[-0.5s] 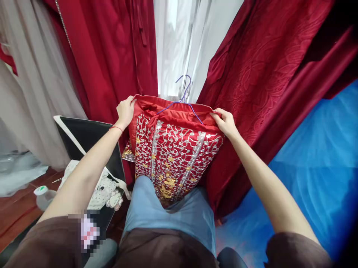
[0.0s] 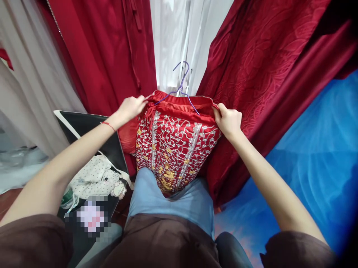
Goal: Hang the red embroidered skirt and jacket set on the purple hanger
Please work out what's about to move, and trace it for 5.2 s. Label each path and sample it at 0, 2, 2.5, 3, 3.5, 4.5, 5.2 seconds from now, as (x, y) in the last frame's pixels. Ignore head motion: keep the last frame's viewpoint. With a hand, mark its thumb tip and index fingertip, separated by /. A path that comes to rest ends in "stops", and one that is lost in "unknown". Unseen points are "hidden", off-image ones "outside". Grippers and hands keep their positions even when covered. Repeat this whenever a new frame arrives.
red and gold embroidered jacket: (165, 108) (180, 129) (181, 133) (182, 127) (167, 129) (169, 134) (167, 129)
left hand: (145, 105)/(142, 103) (201, 120)/(199, 96) (189, 104)/(185, 101) (193, 102)/(189, 95) (189, 102)/(187, 96) (155, 105)/(153, 101) (155, 93)/(150, 97)
right hand: (214, 109)/(215, 112) (224, 134)/(221, 139) (221, 133)/(220, 143) (217, 124)/(214, 132) (163, 133)/(164, 135) (194, 121)/(201, 113) (205, 107)/(202, 109)

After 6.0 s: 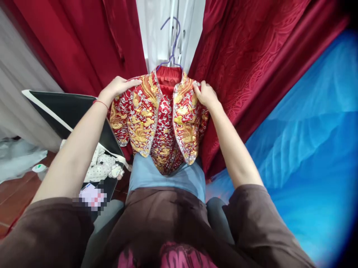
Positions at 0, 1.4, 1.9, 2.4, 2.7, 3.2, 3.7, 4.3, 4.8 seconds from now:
right hand: (192, 85)/(197, 89) (167, 151)/(168, 152) (163, 154)/(163, 156) (164, 157)/(166, 158) (154, 158)/(156, 159) (161, 158)/(163, 158) (159, 159)/(163, 161) (158, 160)/(160, 160) (159, 160)/(160, 161)

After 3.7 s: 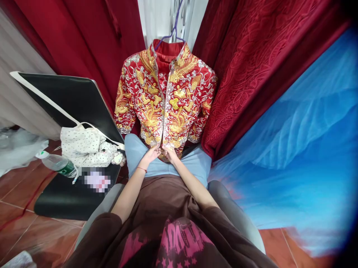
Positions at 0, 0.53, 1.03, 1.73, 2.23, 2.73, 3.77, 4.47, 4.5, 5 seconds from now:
right hand: (161, 145)/(165, 148) (160, 146)/(162, 147) (161, 147)/(162, 147) (162, 145)/(165, 147) (163, 143)/(166, 146) (157, 145)/(158, 146) (162, 135)/(161, 135) (159, 99)/(160, 103) (159, 99)/(160, 104) (161, 75)/(159, 78)

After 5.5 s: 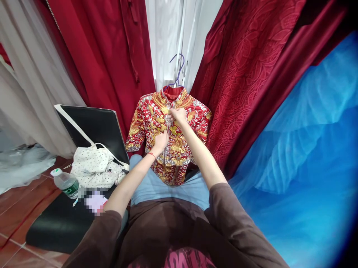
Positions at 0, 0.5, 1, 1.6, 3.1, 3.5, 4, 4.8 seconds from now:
red and gold embroidered jacket: (169, 127) (170, 126) (173, 120) (175, 116) (170, 121) (170, 120) (169, 119) (175, 127)
left hand: (168, 133)/(165, 133) (168, 105)/(171, 99) (172, 106)/(173, 105) (175, 103)/(173, 106) (147, 100)/(143, 100) (146, 101)/(141, 101) (146, 100)/(139, 103) (154, 105)/(148, 110)
right hand: (170, 111)/(169, 114) (172, 110)/(172, 117) (172, 106)/(170, 110) (173, 108)/(176, 118) (203, 126)/(206, 125) (209, 128)/(209, 129) (214, 137)/(214, 139) (186, 118)/(187, 120)

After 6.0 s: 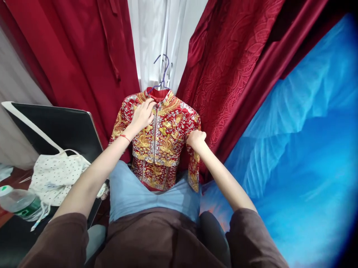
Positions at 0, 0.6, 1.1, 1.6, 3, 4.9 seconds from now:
left hand: (152, 113)/(156, 103) (154, 111)/(154, 114) (153, 112)/(154, 116) (150, 114)/(153, 117) (152, 113)/(149, 107) (132, 147)/(131, 149)
right hand: (190, 137)/(191, 136) (155, 118)/(156, 119) (157, 117)/(153, 115) (156, 116)/(153, 115) (154, 143)/(152, 144) (149, 172)/(150, 166)

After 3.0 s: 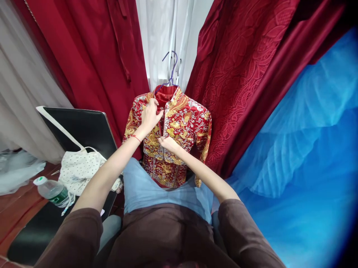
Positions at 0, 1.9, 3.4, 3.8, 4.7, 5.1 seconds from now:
red and gold embroidered jacket: (168, 128) (171, 132) (182, 127) (181, 126) (187, 128) (191, 137)
left hand: (162, 111)/(159, 106) (143, 145)/(142, 147) unknown
right hand: (164, 141)/(162, 142) (160, 169)/(161, 164) (181, 99)/(181, 98) (180, 100)/(181, 100) (185, 101)/(182, 92) (197, 106)/(189, 98)

